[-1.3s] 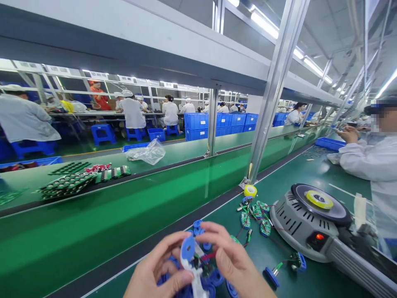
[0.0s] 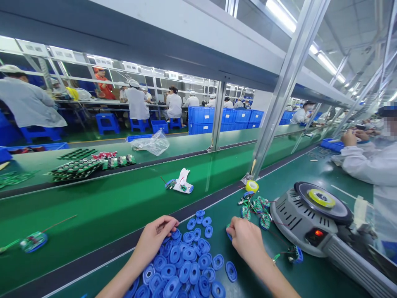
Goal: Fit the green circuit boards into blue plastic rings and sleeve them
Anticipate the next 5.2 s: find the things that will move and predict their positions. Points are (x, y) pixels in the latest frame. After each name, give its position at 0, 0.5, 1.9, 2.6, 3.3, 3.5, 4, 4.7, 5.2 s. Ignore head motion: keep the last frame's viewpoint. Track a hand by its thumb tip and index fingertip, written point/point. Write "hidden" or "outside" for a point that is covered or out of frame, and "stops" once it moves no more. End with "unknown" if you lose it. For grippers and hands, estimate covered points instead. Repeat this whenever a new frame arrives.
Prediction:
green circuit board in blue ring: (34, 242) (34, 242) (194, 246) (198, 253) (192, 244) (192, 246) (197, 265) (232, 210) (232, 223)
left hand: (178, 219)/(179, 224) (147, 207)/(148, 207) (184, 265)/(201, 232) (195, 271)/(201, 250) (191, 256)/(188, 236) (188, 253)/(190, 240) (195, 265)/(200, 250) (233, 209)/(232, 205) (232, 216)/(229, 212)
right hand: (234, 227)/(231, 233) (242, 215)/(241, 209) (189, 265)/(189, 275) (205, 237)/(210, 254) (208, 238)/(210, 263) (213, 233)/(201, 250) (201, 253)/(204, 265) (256, 199)/(254, 201) (246, 192)/(249, 189)

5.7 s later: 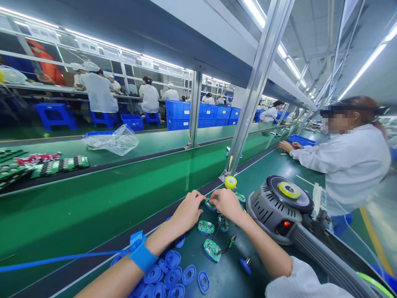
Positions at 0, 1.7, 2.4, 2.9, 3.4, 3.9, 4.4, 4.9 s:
green circuit board in blue ring: hidden (77, 235) (116, 211) (174, 256) (193, 251) (188, 255) (199, 245) (194, 239)
left hand: (205, 209)/(207, 201) (74, 232)/(88, 214) (122, 215)/(115, 210) (173, 264)/(185, 233) unknown
right hand: (211, 201)/(213, 198) (226, 201)/(229, 198) (229, 199)/(230, 209) (179, 257)/(180, 257) (189, 260)/(193, 261) (232, 248)/(232, 253) (231, 202)/(233, 199) (233, 207)/(235, 203)

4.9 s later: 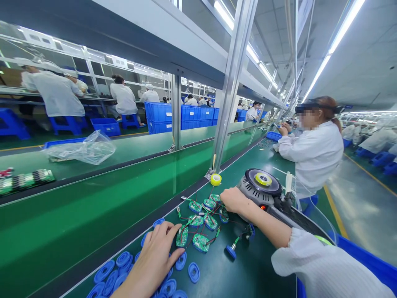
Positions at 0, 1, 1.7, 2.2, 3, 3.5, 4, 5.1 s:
circuit board wired to blue end cap: (248, 231) (248, 231) (248, 231) (248, 231) (248, 231) (248, 231) (248, 231) (253, 224)
left hand: (179, 244)/(182, 226) (170, 239)/(174, 228) (169, 239)/(171, 236) (171, 238)/(174, 232) (169, 240)/(171, 239) (169, 238)/(171, 238) (167, 237)/(168, 233) (168, 241)/(168, 242)
right hand: (219, 202)/(220, 199) (219, 208)/(221, 208) (214, 204)/(215, 204) (213, 205)/(215, 214) (201, 216)/(204, 220) (208, 213)/(213, 216) (264, 213)/(261, 223) (259, 232)/(261, 236)

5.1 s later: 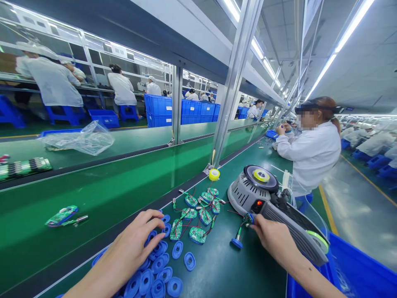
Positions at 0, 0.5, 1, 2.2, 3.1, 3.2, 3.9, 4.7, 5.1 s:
green circuit board in blue ring: (62, 217) (62, 217) hidden (163, 240) (165, 268) (164, 267) (163, 241) (154, 238) (184, 182)
circuit board wired to blue end cap: (249, 219) (229, 227) (217, 236) stops
left hand: (164, 232)/(165, 232) (151, 225)/(152, 225) unknown
right hand: (254, 227)/(256, 231) (232, 220)/(237, 233) (225, 228)/(224, 228) (226, 221)/(229, 226) (178, 250)/(174, 254) (178, 248)/(176, 254) (175, 285)/(172, 255) (195, 221)/(192, 236) (203, 172)/(201, 179)

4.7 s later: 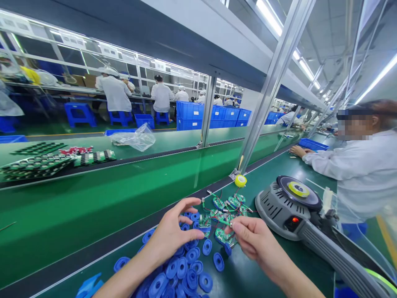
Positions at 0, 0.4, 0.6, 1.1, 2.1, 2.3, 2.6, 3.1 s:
green circuit board in blue ring: (205, 223) (220, 181) (221, 177) (202, 188) (187, 223) stops
green circuit board in blue ring: hidden outside outside outside (83, 213) (113, 205) (163, 249) (168, 261)
left hand: (205, 230)/(201, 202) (198, 227)/(200, 214) (191, 229)/(196, 219) (125, 227)/(131, 225) (106, 207)/(99, 201) (129, 211)/(128, 194) (169, 259)/(177, 218) (163, 263)/(180, 228)
right hand: (233, 218)/(227, 232) (234, 174)/(231, 181) (231, 174)/(228, 178) (215, 187)/(214, 191) (212, 227)/(207, 233) (213, 223)/(208, 229) (179, 251)/(180, 249) (174, 245)/(174, 257)

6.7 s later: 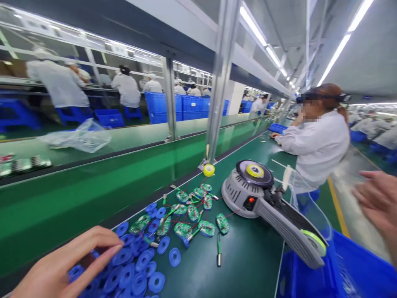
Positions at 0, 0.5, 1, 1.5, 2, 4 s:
green circuit board in blue ring: (140, 223) (140, 223) (133, 245) (124, 287) hidden (19, 275)
right hand: (359, 174)/(349, 183) (151, 251)/(148, 263) (148, 236)/(145, 237) (105, 256)/(118, 247) (98, 277)/(105, 279) outside

